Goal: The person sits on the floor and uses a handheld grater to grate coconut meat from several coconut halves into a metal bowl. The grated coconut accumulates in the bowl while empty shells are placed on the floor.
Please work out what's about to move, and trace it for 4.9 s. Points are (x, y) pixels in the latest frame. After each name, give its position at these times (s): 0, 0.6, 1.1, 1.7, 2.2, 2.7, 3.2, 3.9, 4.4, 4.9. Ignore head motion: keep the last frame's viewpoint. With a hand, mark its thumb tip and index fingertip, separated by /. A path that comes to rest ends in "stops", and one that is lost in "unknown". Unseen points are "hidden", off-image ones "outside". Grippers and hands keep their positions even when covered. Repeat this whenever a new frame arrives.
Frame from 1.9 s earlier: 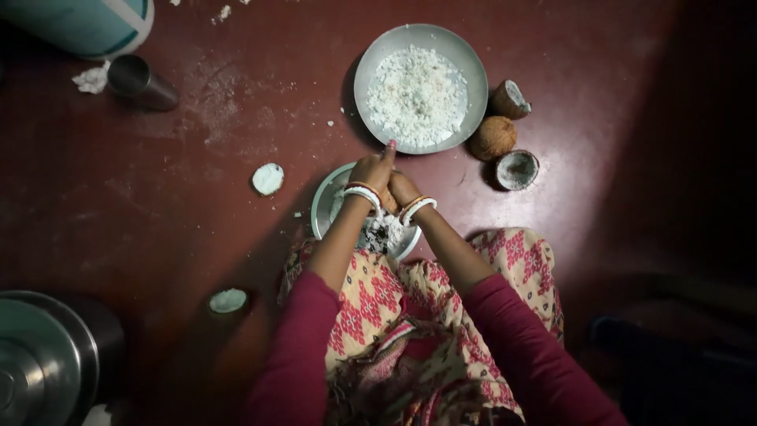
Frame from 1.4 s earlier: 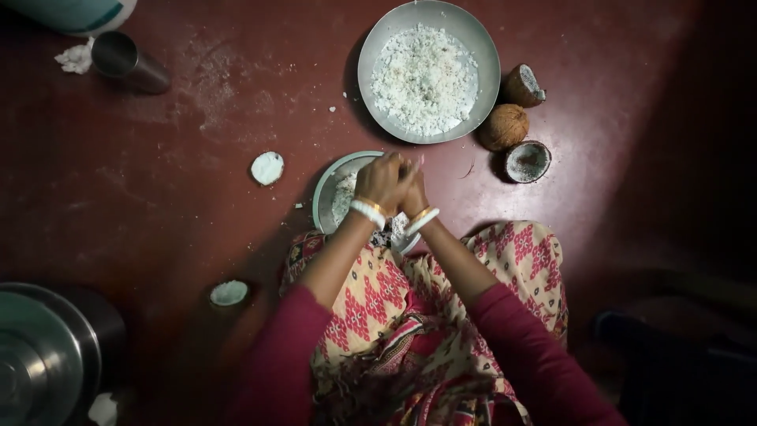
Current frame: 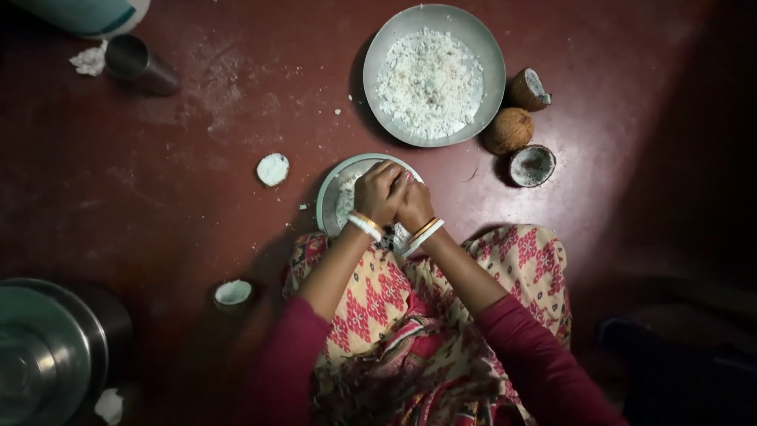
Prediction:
left hand: (407, 177)/(402, 178) (420, 212)/(410, 193) (420, 157)/(407, 175) (422, 143)/(407, 165) (427, 184)/(406, 174) (408, 181)/(404, 176) (412, 146)/(399, 162) (411, 141)/(399, 160) (403, 149)/(396, 164) (400, 185)/(401, 181)
right hand: (390, 189)/(390, 184) (388, 203)/(388, 194) (394, 172)/(385, 167) (404, 164)/(391, 165) (390, 186)/(391, 181) (386, 188)/(386, 180) (392, 157)/(382, 160) (390, 157)/(379, 161) (394, 163)/(385, 167) (389, 191)/(392, 187)

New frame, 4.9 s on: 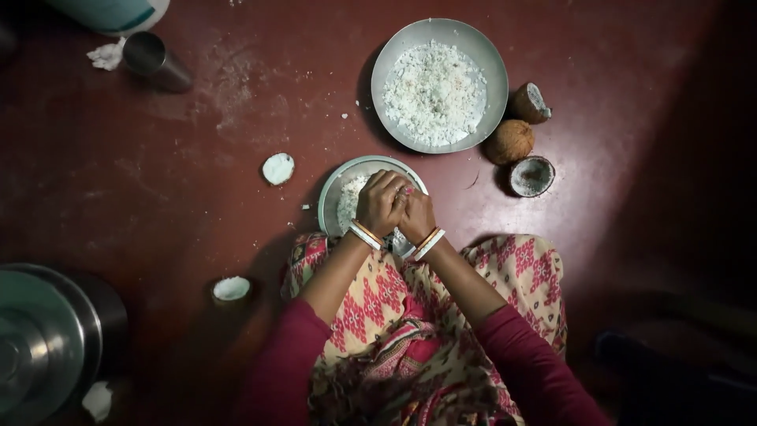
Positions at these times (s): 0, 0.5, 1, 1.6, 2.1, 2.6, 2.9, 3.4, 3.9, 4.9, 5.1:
brown coconut half: (399, 205) (398, 195) (398, 194) (397, 200) (400, 199) (403, 186) (394, 200) (393, 197) (399, 192) (395, 197) (392, 203)
left hand: (404, 187)/(406, 183) (412, 147)/(408, 157) (410, 149)/(403, 162) (402, 169)/(402, 166) (413, 183)/(407, 177) (416, 135)/(407, 158) (402, 180)/(403, 174) (403, 148)/(400, 154) (409, 150)/(406, 149) (407, 140)/(405, 161) (405, 188)/(400, 180)
right hand: (394, 193)/(396, 190) (399, 165)/(392, 167) (397, 165)/(390, 170) (397, 179)/(396, 177) (396, 189)/(394, 183) (401, 153)/(385, 163) (393, 188)/(392, 186) (394, 166)/(389, 166) (400, 164)/(389, 174) (396, 171)/(388, 170) (385, 197)/(387, 183)

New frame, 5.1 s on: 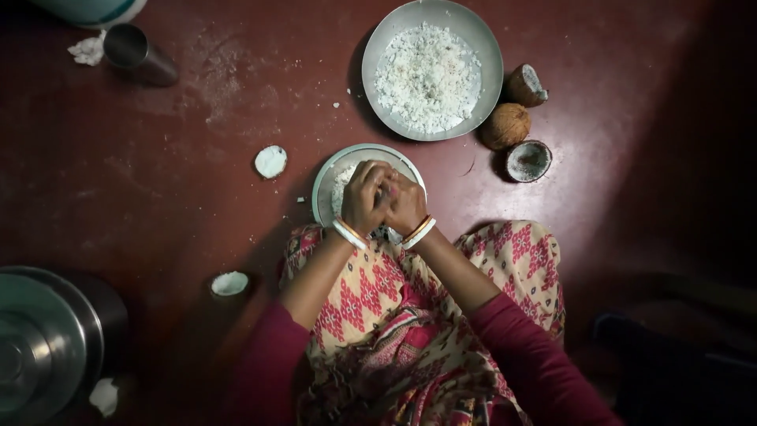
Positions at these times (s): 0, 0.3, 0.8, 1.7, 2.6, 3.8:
brown coconut half: (383, 200) (387, 188) (391, 196) (389, 190) stops
left hand: (394, 186)/(389, 177) (396, 140)/(389, 156) (403, 178)/(395, 173) (392, 166)/(390, 151) (389, 136)/(384, 148) (391, 156)/(389, 159)
right hand: (376, 194)/(378, 179) (385, 161)/(382, 163) (378, 188)/(379, 175) (382, 169)/(385, 165) (377, 163)/(373, 168) (383, 175)/(382, 175)

